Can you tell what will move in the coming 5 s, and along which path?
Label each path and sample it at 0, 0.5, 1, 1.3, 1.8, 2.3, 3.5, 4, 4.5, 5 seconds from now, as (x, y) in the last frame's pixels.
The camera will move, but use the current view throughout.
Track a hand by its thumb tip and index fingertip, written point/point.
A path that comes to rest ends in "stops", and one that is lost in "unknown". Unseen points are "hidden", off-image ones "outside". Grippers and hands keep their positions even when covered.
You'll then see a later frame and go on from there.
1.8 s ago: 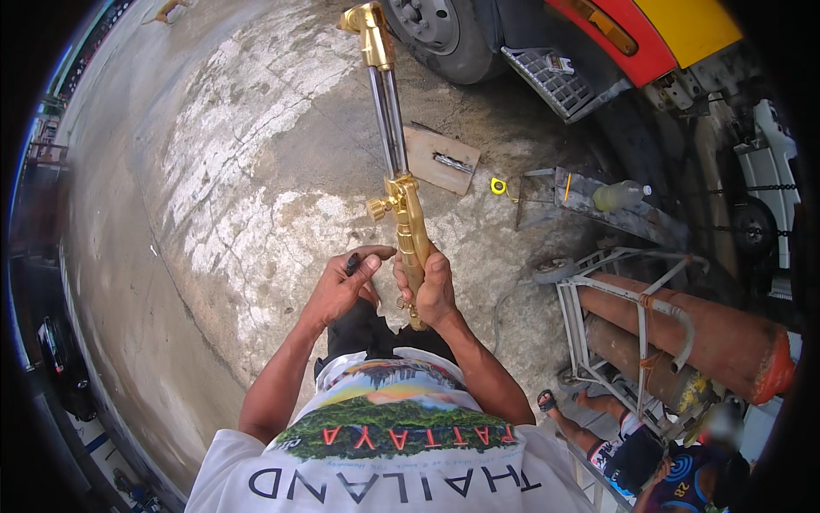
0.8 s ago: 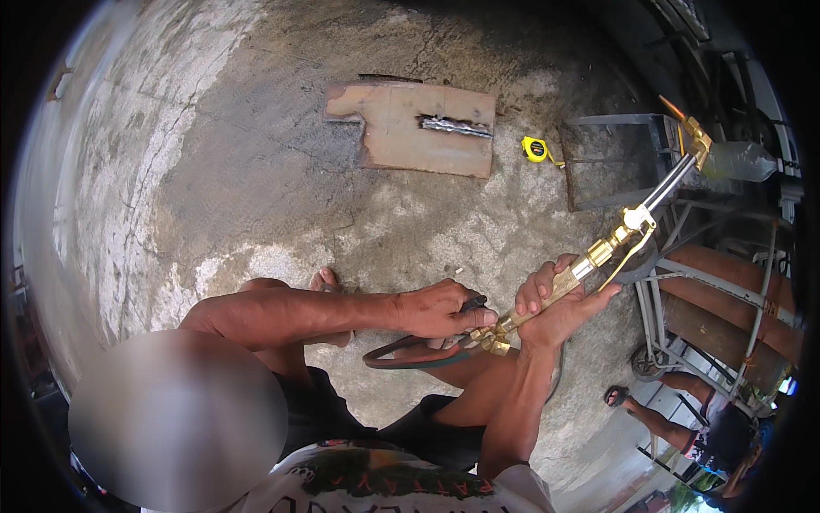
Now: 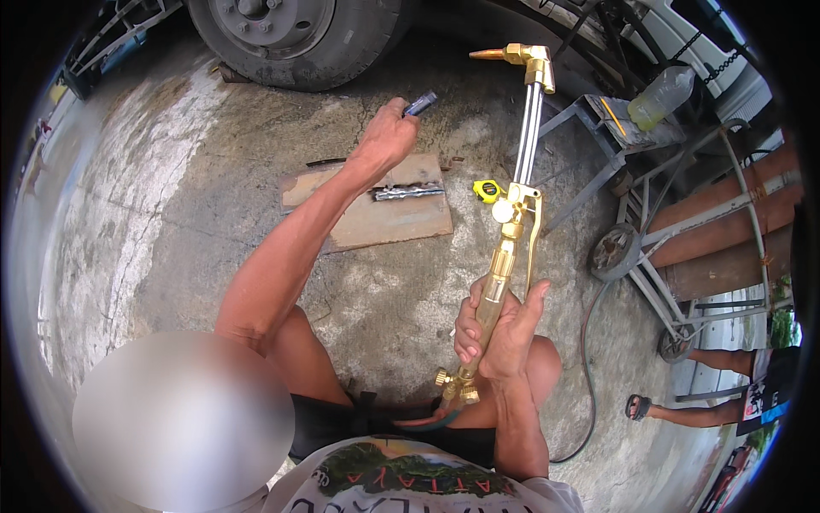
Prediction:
brass cutting torch: (511, 228) (505, 228) (495, 221) (511, 208) (417, 235) (415, 256) (406, 271) stops
small black lighter: (420, 104) (437, 81) (447, 114) (421, 237) (425, 221) (421, 228) (386, 249) (379, 314) (386, 344) (383, 335)
left hand: (413, 121)/(408, 125) (466, 85)/(436, 105) (466, 122)/(445, 143) (451, 249)/(413, 267) (425, 209)/(395, 211) (418, 230)/(399, 239) (397, 245)/(387, 265) (394, 318)/(401, 330) (397, 352)/(405, 349) (396, 343)/(403, 343)
right hand: (554, 279)/(476, 302) (543, 281)/(468, 305) (535, 270)/(462, 294) (548, 256)/(476, 273) (447, 253)/(403, 278) (444, 266)/(406, 294) (428, 275)/(403, 302) stops

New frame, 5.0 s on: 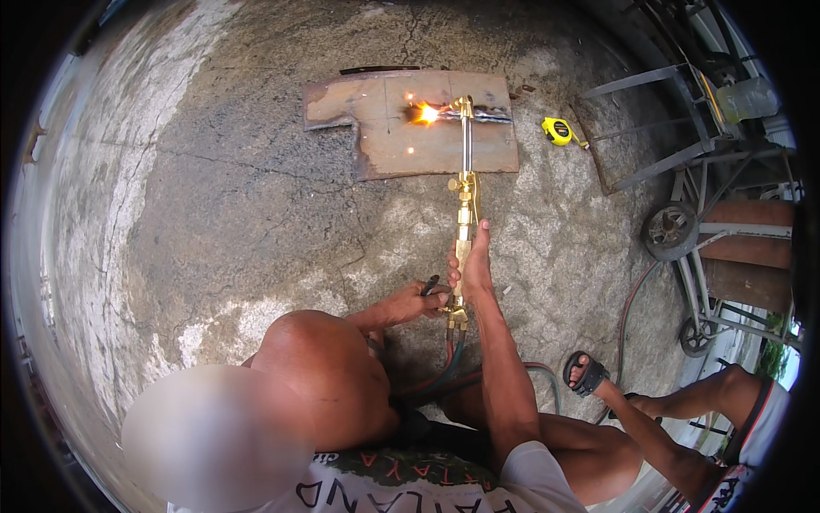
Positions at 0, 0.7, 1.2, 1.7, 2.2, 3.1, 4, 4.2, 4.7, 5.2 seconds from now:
small black lighter: (429, 285) (440, 198) stops
left hand: (445, 296)/(451, 295) (464, 201)/(462, 206) stops

